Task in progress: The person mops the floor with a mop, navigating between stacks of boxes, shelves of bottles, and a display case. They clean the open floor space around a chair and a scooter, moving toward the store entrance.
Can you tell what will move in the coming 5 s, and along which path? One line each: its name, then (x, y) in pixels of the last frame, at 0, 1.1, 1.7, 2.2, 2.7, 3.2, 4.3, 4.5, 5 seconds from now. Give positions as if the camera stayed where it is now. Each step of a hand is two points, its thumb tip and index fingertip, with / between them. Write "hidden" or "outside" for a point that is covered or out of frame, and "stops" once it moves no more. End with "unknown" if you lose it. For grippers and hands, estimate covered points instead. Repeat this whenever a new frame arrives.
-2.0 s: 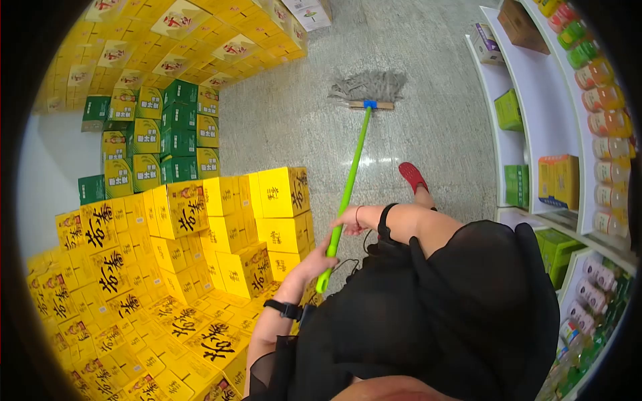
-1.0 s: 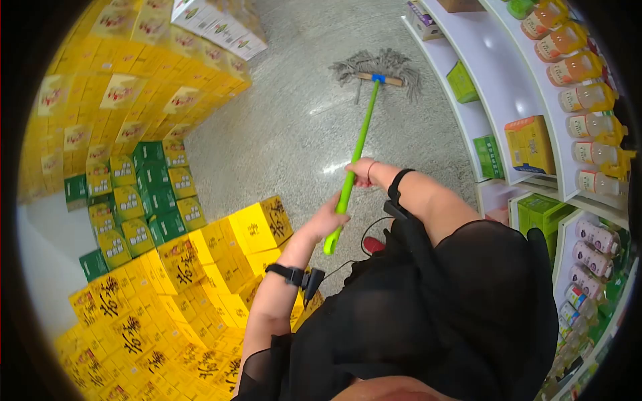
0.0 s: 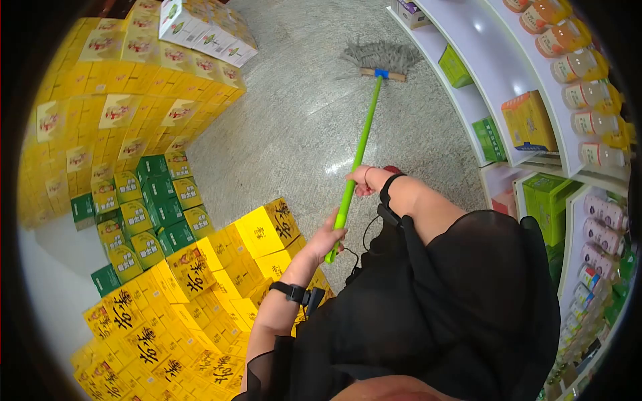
string mop with green handle: (367, 125) (403, 235) (453, 214) (432, 270) (414, 330) (431, 316) (443, 312) (423, 342) (398, 366)
left hand: (347, 233)/(339, 212) (367, 327)/(363, 307) (449, 279)/(441, 260) (403, 354)/(397, 336) (383, 393)/(381, 380) (403, 384)/(399, 369) (421, 374)/(416, 360) (406, 397)/(401, 386) outside
right hand: (347, 178)/(353, 187) (374, 268)/(380, 267) (432, 223)/(435, 230) (398, 312)/(412, 307) (387, 365)/(402, 357) (404, 335)/(412, 329) (418, 330)/(424, 329) (404, 360)/(410, 356) (395, 385)/(401, 381)

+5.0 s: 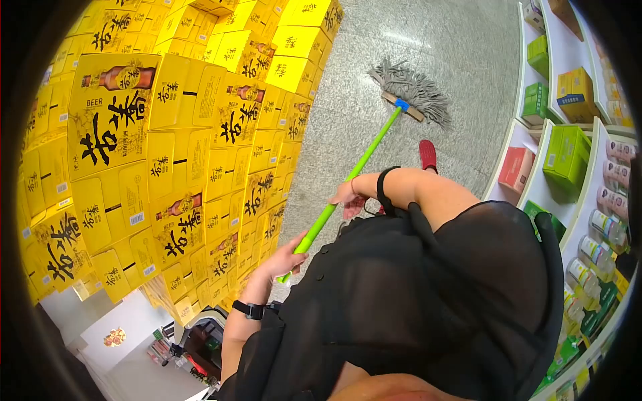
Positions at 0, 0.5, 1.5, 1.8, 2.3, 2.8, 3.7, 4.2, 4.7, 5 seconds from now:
string mop with green handle: (372, 148) (429, 66) (451, 38) (405, 21) (378, 10) (412, 85) (388, 76) (375, 47) (402, 76) (396, 135)
left hand: (307, 258)/(308, 232) (403, 131)/(395, 113) (478, 76)/(470, 87) (435, 59)/(428, 65) (408, 44)/(400, 49) (453, 136)/(446, 140) (445, 109)/(437, 116) (430, 69)/(424, 77) (473, 76)/(473, 86) (446, 105)/(451, 113)
right hand: (330, 201)/(338, 208) (402, 98)/(404, 109) (481, 122)/(480, 102) (426, 73)/(432, 62) (394, 52)/(402, 47) (469, 190)/(471, 162) (458, 162)/(463, 137) (453, 107)/(447, 80) (532, 103)/(503, 80) (513, 101)/(482, 99)

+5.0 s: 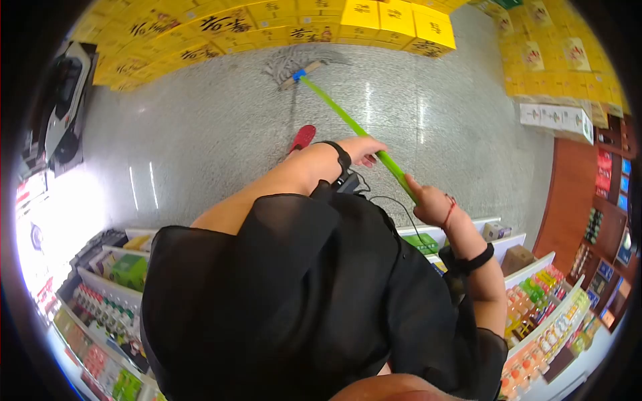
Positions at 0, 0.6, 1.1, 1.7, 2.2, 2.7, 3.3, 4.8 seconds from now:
string mop with green handle: (340, 111) (192, 114) (146, 97) (162, 86) (264, 68) (299, 76) (200, 128) (303, 162)
left hand: (386, 149)/(380, 157) (232, 111)/(235, 117) (173, 92)/(176, 98) (199, 78)/(206, 83) (327, 65)/(327, 81) (355, 71)/(344, 75) (237, 108)/(235, 109) (338, 117)/(345, 128)
right hand: (422, 205)/(410, 176) (250, 127)/(235, 115) (177, 97)/(176, 93) (213, 78)/(202, 73) (385, 79)/(364, 62) (442, 94)/(413, 75) (281, 93)/(252, 94) (403, 77)/(372, 78)

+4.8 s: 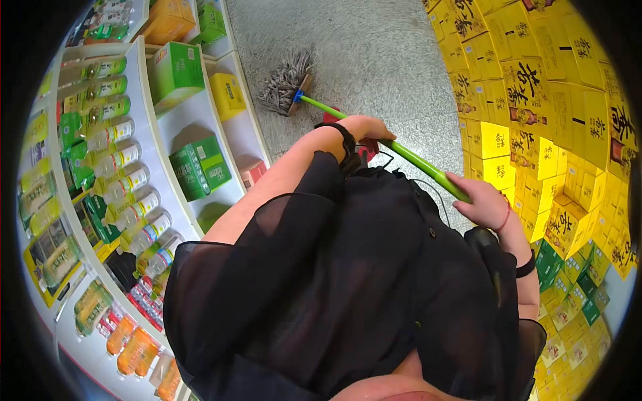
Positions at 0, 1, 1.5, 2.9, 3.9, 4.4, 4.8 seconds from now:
string mop with green handle: (341, 115) (279, 119) (308, 171) (312, 197) (386, 284) (403, 308) (401, 278)
left hand: (394, 139)/(385, 148) (310, 122)/(305, 128) (342, 180)/(334, 179) (334, 189)/(331, 189) (397, 296)/(388, 290) (407, 326)/(403, 316) (408, 290)/(402, 279)
right hand: (457, 203)/(450, 172) (323, 191)/(326, 168) (357, 261)/(361, 239) (347, 267)/(352, 249) (393, 346)/(397, 336) (399, 364)/(405, 355) (402, 341)/(408, 330)

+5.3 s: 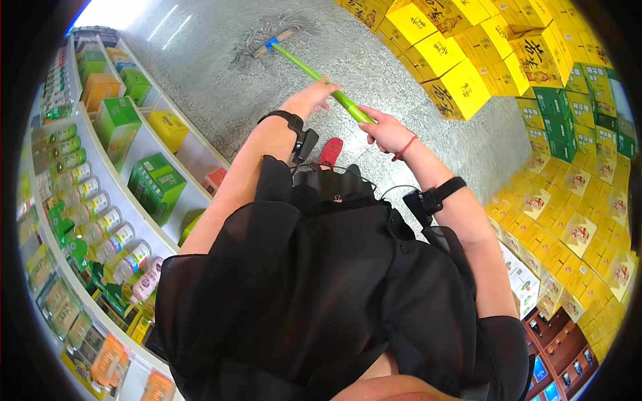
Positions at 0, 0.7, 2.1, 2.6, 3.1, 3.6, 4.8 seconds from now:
string mop with green handle: (305, 67) (361, 96) (333, 19) outside outside outside hidden
left hand: (343, 86)/(327, 80) (405, 131)/(393, 130) (380, 48)/(365, 50) (330, 15)/(327, 23) (322, 1)/(325, 11) outside unknown
right hand: (363, 125)/(361, 109) (430, 186)/(427, 167) (398, 74)/(396, 61) (322, 20)/(319, 11) (318, 9)/(315, 7) outside outside

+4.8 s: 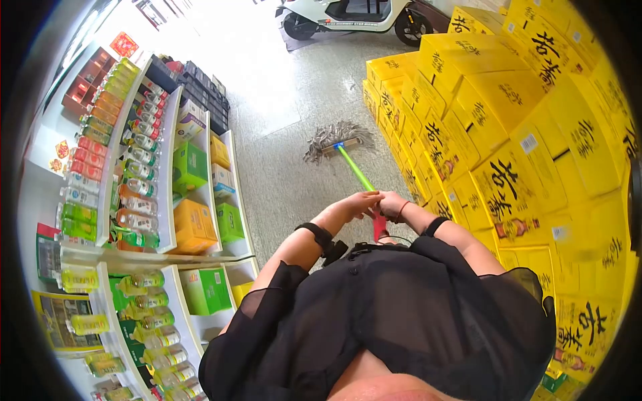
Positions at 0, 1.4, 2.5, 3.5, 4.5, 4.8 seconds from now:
string mop with green handle: (355, 169) (248, 44) (213, 31) (195, 29) (183, 26) (184, 24)
left hand: (378, 206)/(382, 196) (257, 47)/(261, 53) (218, 27)/(223, 31) (200, 29)/(203, 31) (186, 26)/(188, 27) (187, 24)/(189, 24)
right hand: (374, 206)/(370, 201) (255, 53)/(255, 54) (219, 31)/(220, 32) (197, 28)/(199, 29) (186, 25)/(187, 25) (186, 22)/(187, 22)

